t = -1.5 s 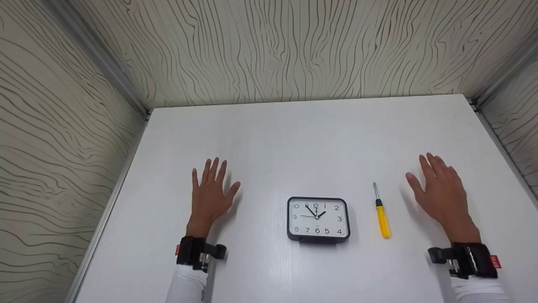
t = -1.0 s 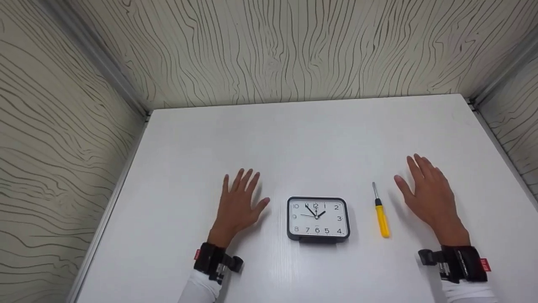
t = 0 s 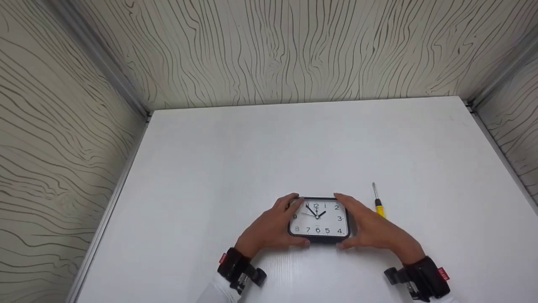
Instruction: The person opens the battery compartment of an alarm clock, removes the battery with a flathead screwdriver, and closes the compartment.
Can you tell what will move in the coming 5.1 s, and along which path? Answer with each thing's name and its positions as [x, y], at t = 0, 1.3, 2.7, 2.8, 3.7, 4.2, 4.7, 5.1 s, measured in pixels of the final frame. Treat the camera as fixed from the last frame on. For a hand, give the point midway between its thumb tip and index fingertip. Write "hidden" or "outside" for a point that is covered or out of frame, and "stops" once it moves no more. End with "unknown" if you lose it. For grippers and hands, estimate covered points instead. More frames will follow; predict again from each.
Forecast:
black rectangular alarm clock: [319, 220] [328, 210] [318, 224] stops
yellow-handled screwdriver: [380, 210] [380, 210] [380, 210] [380, 210] [380, 210] [380, 212] [381, 200] [344, 215]
black battery cover: hidden hidden hidden hidden [395, 211] [399, 214] [404, 218] [404, 218]
left hand: [313, 227] [326, 216] [304, 229] stops
right hand: [343, 227] [333, 231] [326, 241] [325, 238] [401, 224] [391, 229] [388, 213] [353, 218]

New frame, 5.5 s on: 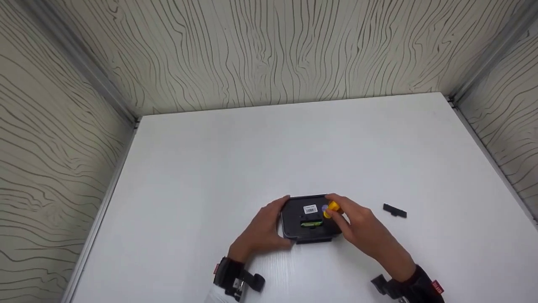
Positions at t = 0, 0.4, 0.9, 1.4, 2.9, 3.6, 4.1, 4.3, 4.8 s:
yellow-handled screwdriver: [329, 212] [328, 211] [350, 213] [356, 224] [375, 210] stops
green and gold battery: [311, 224] [311, 224] [312, 223] [312, 223] hidden [291, 217] [259, 215] [251, 214] [248, 212]
right hand: [333, 215] [331, 214] [363, 217] [369, 232] [393, 195] [393, 197] [394, 199] [395, 204] [400, 222]

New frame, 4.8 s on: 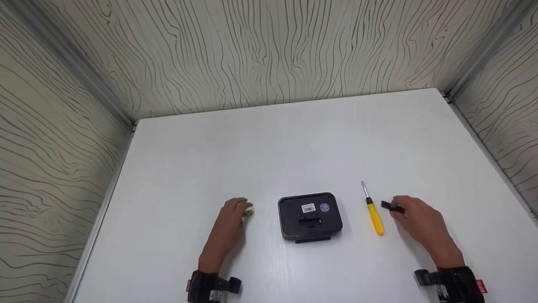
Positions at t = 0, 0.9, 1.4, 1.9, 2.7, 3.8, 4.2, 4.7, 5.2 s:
black rectangular alarm clock: [310, 217] [311, 217] [311, 217] [310, 217] [310, 216] [316, 211] [322, 208] [311, 215] [312, 215]
black battery cover: [393, 207] [344, 207] [307, 222] [306, 222] hidden hidden hidden hidden hidden
left hand: [254, 217] [307, 224] [307, 224] [306, 224] [307, 223] [322, 218] [317, 212] [301, 213] [298, 222]
right hand: [398, 219] [356, 220] [317, 232] [315, 231] [314, 230] [336, 216] [329, 229] [331, 226] [330, 222]

